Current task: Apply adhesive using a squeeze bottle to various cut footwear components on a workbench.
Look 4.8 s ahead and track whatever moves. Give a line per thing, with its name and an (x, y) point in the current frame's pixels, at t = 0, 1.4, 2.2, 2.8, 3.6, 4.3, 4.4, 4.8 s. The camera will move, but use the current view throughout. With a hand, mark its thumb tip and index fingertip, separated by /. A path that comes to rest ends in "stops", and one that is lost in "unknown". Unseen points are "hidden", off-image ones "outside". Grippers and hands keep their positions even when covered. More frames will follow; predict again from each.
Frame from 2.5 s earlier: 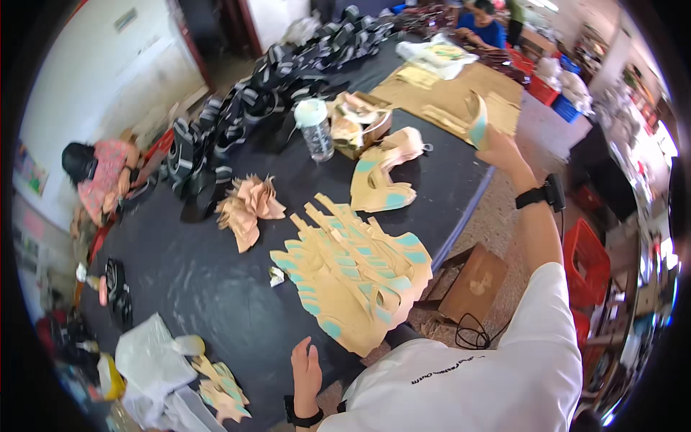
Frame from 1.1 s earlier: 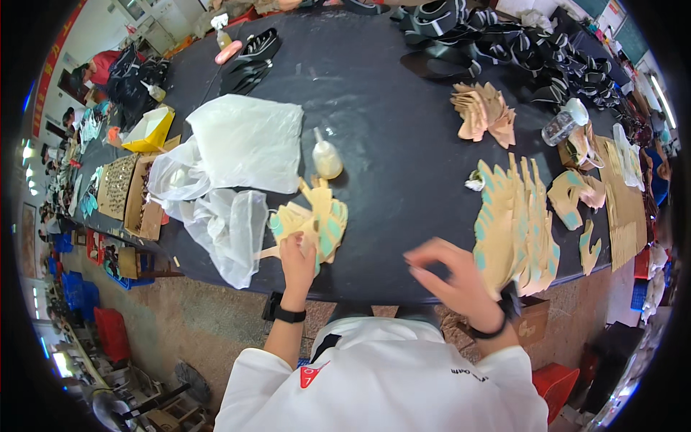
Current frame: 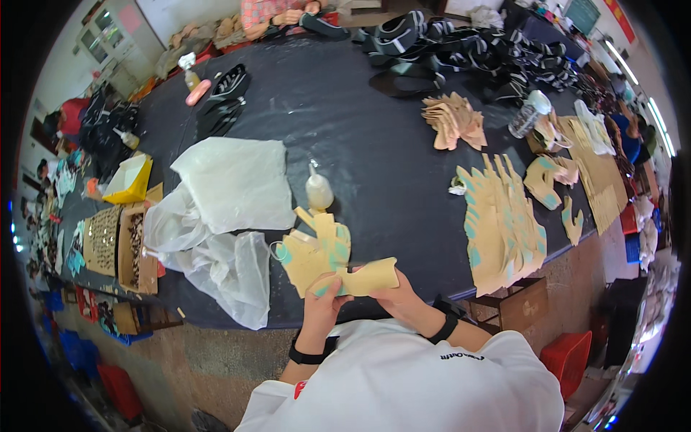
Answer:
translucent glue squeeze bottle: (318, 190) (323, 167) (373, 163) (469, 155) (481, 200) (566, 269) (577, 279) (596, 245)
small crumpled white wad: (457, 188) (457, 188) (457, 188) hidden hidden (457, 185) (456, 184) (517, 143)
small stack of tan and teal shoe uppers: (315, 251) (316, 255) (324, 264) stops
left hand: (339, 282)/(342, 270) (345, 255)/(326, 242) (340, 265)/(332, 254) (339, 263)/(331, 253) (339, 260)/(329, 253) (455, 193)/(455, 176) (454, 189)/(453, 174) (515, 148)/(508, 134)
right hand: (373, 289)/(366, 269) (335, 180)/(317, 166) (376, 170)/(382, 144) (453, 165)/(487, 131) (461, 213)/(493, 179) (566, 277)/(578, 267) (574, 287)/(585, 278) (598, 253)/(599, 246)

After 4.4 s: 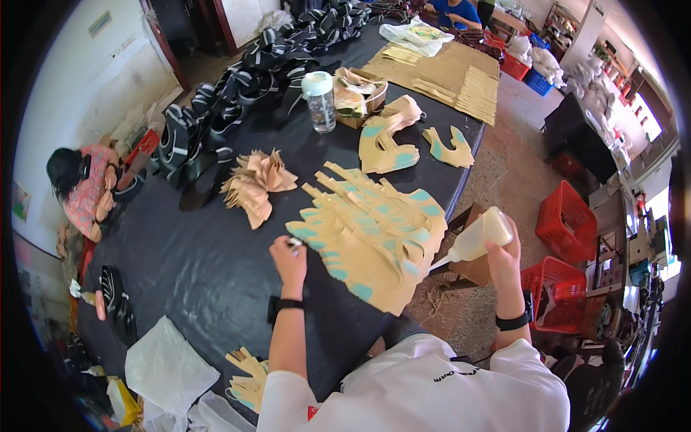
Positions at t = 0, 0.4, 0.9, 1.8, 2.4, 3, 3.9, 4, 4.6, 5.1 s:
translucent glue squeeze bottle: (480, 235) (484, 168) (484, 152) (352, 282) (316, 311) (353, 258) (348, 277) (353, 274) (364, 275) (354, 288)
small crumpled white wad: (294, 244) (319, 150) (343, 134) stops
tan shoe upper with teal marks: hidden hidden hidden hidden (260, 384) outside outside outside (291, 392) (299, 386)
left hand: (299, 247)/(286, 236) (321, 156)/(305, 149) (351, 153)/(346, 150) (269, 383)/(267, 380) (269, 369)/(264, 370) outside (180, 413)/(178, 418) (176, 396)/(174, 402) (255, 384)/(254, 382) (293, 374)/(295, 368)
right hand: (484, 244)/(495, 215) (493, 169)/(492, 153) (496, 148)/(486, 142) (353, 279)/(347, 242) (312, 321)/(305, 275) (362, 257)/(354, 224) (352, 285)/(345, 240) (357, 280)/(351, 237) (365, 277)/(363, 242) (361, 276)/(346, 257)

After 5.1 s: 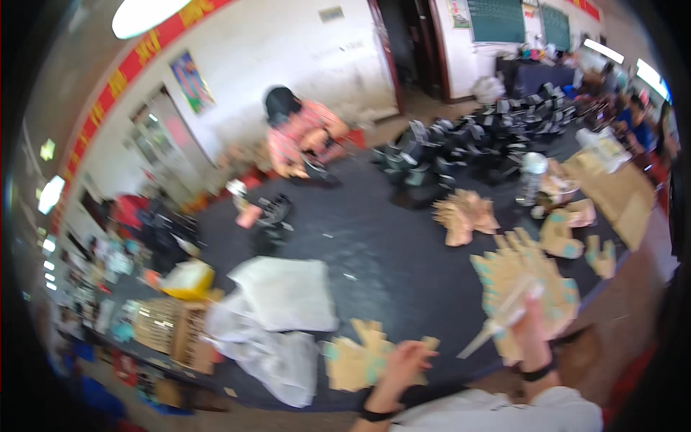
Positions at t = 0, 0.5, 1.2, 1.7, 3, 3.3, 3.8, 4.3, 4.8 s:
translucent glue squeeze bottle: (514, 306) (522, 271) (524, 269) (518, 278) (591, 271) (604, 278) (599, 273) (565, 280) (561, 280)
tan shoe upper with teal marks: (416, 362) (417, 351) (424, 349) (420, 348) (457, 271) (482, 274) (488, 266) (479, 271) (479, 271)
small stack of tan and teal shoe uppers: (358, 359) (358, 359) (358, 359) (358, 359) (358, 359) (358, 359) (358, 359) (370, 343) (399, 330)
left hand: (424, 348)/(425, 347) (434, 333)/(436, 330) (440, 334)/(442, 332) (435, 333)/(438, 330) (446, 235)/(444, 239) (479, 243)/(477, 247) (466, 265)/(460, 252) (383, 346)/(363, 339) (398, 329)/(401, 322)
right hand: (527, 296)/(520, 283) (539, 260)/(531, 248) (540, 257)/(535, 243) (533, 264)/(529, 248) (607, 258)/(598, 255) (617, 268)/(608, 266) (610, 261)/(601, 262) (578, 266)/(567, 268) (574, 262)/(562, 264)

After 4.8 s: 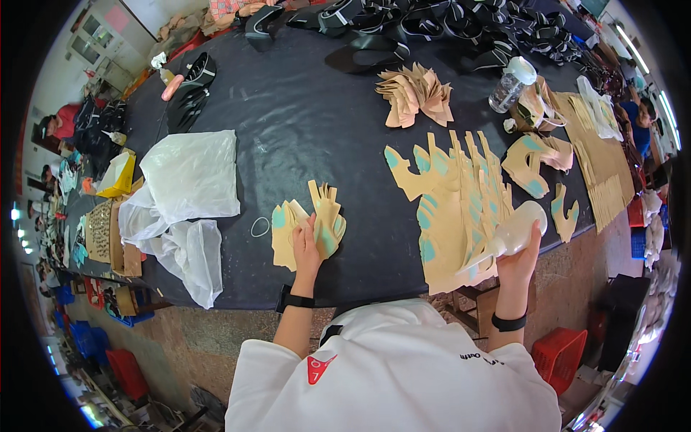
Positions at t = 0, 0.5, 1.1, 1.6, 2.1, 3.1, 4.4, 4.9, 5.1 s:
translucent glue squeeze bottle: (516, 231) (534, 210) (545, 204) (533, 208) (536, 209) (549, 227) (523, 199) (539, 208) (537, 206)
tan shoe upper with teal marks: (294, 229) (294, 258) (406, 252) (406, 263) (389, 228) (416, 173) (416, 183) stops
tan shoe upper with teal marks: hidden hidden hidden hidden hidden hidden (374, 245) (405, 256) (405, 255)
left hand: (308, 228)/(313, 218) (318, 219)/(327, 224) (435, 246)/(437, 241) (438, 239)/(440, 233) (418, 185)/(418, 190) (416, 163)/(403, 144) (382, 233)/(387, 225) (412, 248)/(416, 242) (413, 249)/(416, 242)
right hand: (540, 221)/(523, 211) (561, 206)/(543, 189) (567, 203)/(559, 183) (557, 204)/(549, 185) (559, 205)/(546, 187) (567, 223)/(554, 213) (551, 198)/(536, 176) (563, 207)/(554, 186) (561, 206)/(552, 185)

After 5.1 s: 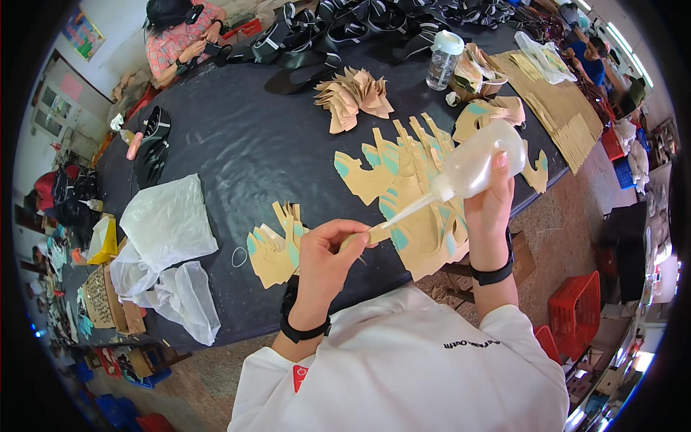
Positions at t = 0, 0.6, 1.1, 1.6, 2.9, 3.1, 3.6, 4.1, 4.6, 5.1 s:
translucent glue squeeze bottle: (480, 161) (482, 164) (446, 199) (425, 183) (516, 162) (475, 179) (506, 155) (498, 153) (500, 164) (500, 163)
tan shoe upper with teal marks: (360, 244) (357, 244) (342, 220) (369, 171) (422, 175) (422, 161) (385, 213) (374, 244) (378, 243) (362, 208)
left hand: (365, 237)/(367, 229) (363, 235)/(366, 227) (321, 172)/(326, 172) (322, 126)/(327, 126) (417, 149)/(420, 161) (413, 134)/(423, 146) (405, 181)/(408, 181) (400, 216)/(403, 214) (400, 218)/(405, 214) (375, 175)/(379, 176)
right hand: (504, 152)/(492, 137) (506, 156)/(494, 139) (466, 176)/(436, 172) (447, 166)/(408, 167) (537, 151)/(503, 139) (497, 155)/(460, 155) (529, 144)/(511, 135) (521, 143)/(510, 130) (522, 154)/(510, 140) (519, 153)/(505, 140)

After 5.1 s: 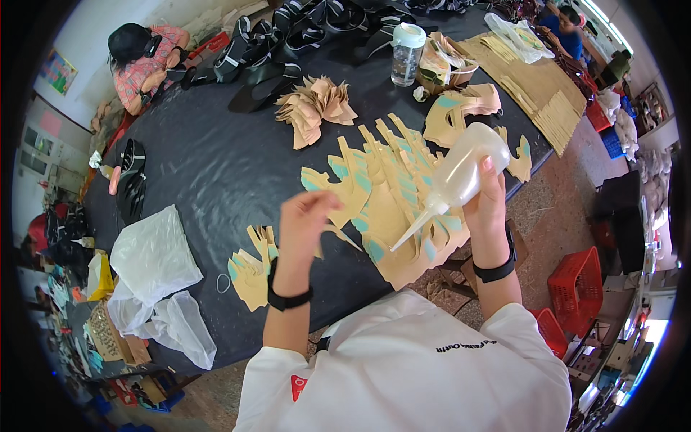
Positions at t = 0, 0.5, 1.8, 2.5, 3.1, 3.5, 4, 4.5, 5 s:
translucent glue squeeze bottle: (468, 167) (486, 173) (412, 171) (446, 179) (459, 169) (479, 172) (500, 183) (459, 179) (452, 195)
tan shoe upper with teal marks: (324, 232) (335, 197) (340, 198) (340, 198) (340, 198) (340, 198) hidden hidden hidden
tan shoe upper with teal marks: hidden hidden (310, 283) (340, 290) (355, 269) (334, 225) (335, 196) (340, 200) (340, 200)
left hand: (332, 197)/(337, 197) (360, 167)/(362, 171) (298, 258)/(304, 251) (339, 260)/(345, 252) (350, 237)/(357, 231) (342, 188)/(340, 191) (351, 182)/(343, 177) (257, 236)/(251, 240) (251, 242)/(253, 239)
right hand: (487, 156)/(473, 139) (507, 162)/(492, 152) (431, 160)/(421, 143) (469, 169)/(460, 147) (483, 159)/(469, 142) (502, 162)/(485, 150) (522, 174)/(503, 164) (480, 166)/(463, 156) (476, 181)/(459, 167)

